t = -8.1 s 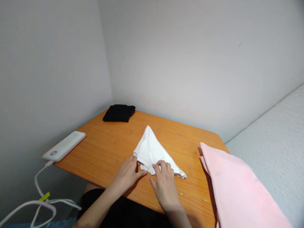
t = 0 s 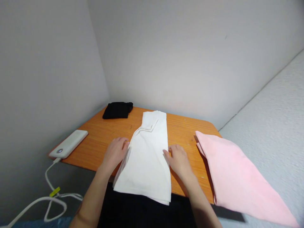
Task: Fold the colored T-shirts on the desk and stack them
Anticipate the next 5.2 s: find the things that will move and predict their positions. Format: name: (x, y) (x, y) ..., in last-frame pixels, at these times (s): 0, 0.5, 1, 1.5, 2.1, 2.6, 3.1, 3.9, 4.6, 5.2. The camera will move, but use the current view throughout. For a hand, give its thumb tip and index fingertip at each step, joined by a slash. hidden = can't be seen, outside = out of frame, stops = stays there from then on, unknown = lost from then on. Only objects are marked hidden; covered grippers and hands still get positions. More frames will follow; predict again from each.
white T-shirt: (148, 158) (148, 156) (150, 161) (149, 156) (147, 152) (164, 170) (286, 150) (239, 169) stops
black printed T-shirt: (117, 110) (117, 110) (117, 110) (117, 110) (117, 110) (117, 110) (117, 110) (116, 109) (153, 155) (177, 180)
left hand: (129, 142)/(129, 142) (123, 184)/(119, 193) (125, 193)/(119, 198) unknown
right hand: (165, 151)/(168, 150) (175, 203)/(176, 206) (180, 211)/(176, 214) unknown

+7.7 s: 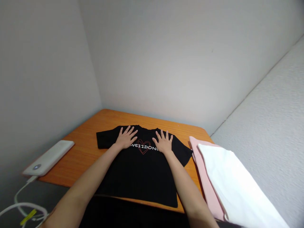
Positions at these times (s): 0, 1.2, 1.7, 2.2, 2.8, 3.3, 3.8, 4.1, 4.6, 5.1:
black printed T-shirt: (143, 163) (129, 161) (122, 164) (125, 166) (126, 167) (126, 166) (131, 157) (131, 161) (138, 168) (141, 180)
left hand: (136, 136)/(138, 130) (134, 183)/(130, 187) (92, 190)/(91, 193) (102, 192)/(102, 199) (101, 136)/(94, 138) (105, 131)/(102, 131) (131, 145)/(132, 139) (134, 150)/(135, 140) (118, 207)/(135, 178) (117, 195)/(121, 197)
right hand: (153, 138)/(157, 132) (156, 120)/(158, 117) (117, 128)/(120, 124) (114, 128)/(115, 122) (113, 149)/(119, 138) (110, 154)/(120, 141) (108, 197)/(116, 167) (125, 222)/(123, 178) (160, 202)/(147, 187) (164, 191)/(158, 189)

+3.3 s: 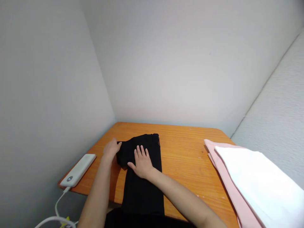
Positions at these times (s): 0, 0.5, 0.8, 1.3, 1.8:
black printed T-shirt: (143, 176) (147, 167) (147, 170) (155, 178) (160, 189)
left hand: (121, 143)/(118, 143) (145, 155)/(146, 148) (149, 159)/(149, 149) (140, 219)/(153, 187) (138, 205)/(142, 207)
right hand: (127, 164)/(135, 151) (130, 207)/(134, 177) outside/(142, 188) (184, 215)/(167, 198) (185, 200)/(178, 199)

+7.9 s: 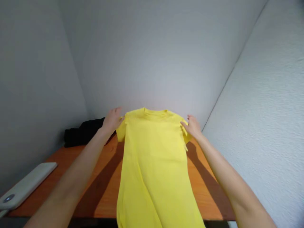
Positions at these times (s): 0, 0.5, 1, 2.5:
yellow T-shirt: (154, 165) (153, 169) (155, 165) (153, 172)
left hand: (124, 111)/(118, 106) (138, 154)/(137, 147) (111, 138)/(109, 136) (145, 180)/(140, 165)
right hand: (181, 122)/(185, 117) (167, 155)/(171, 147) (167, 153)/(170, 145) (162, 182)/(164, 162)

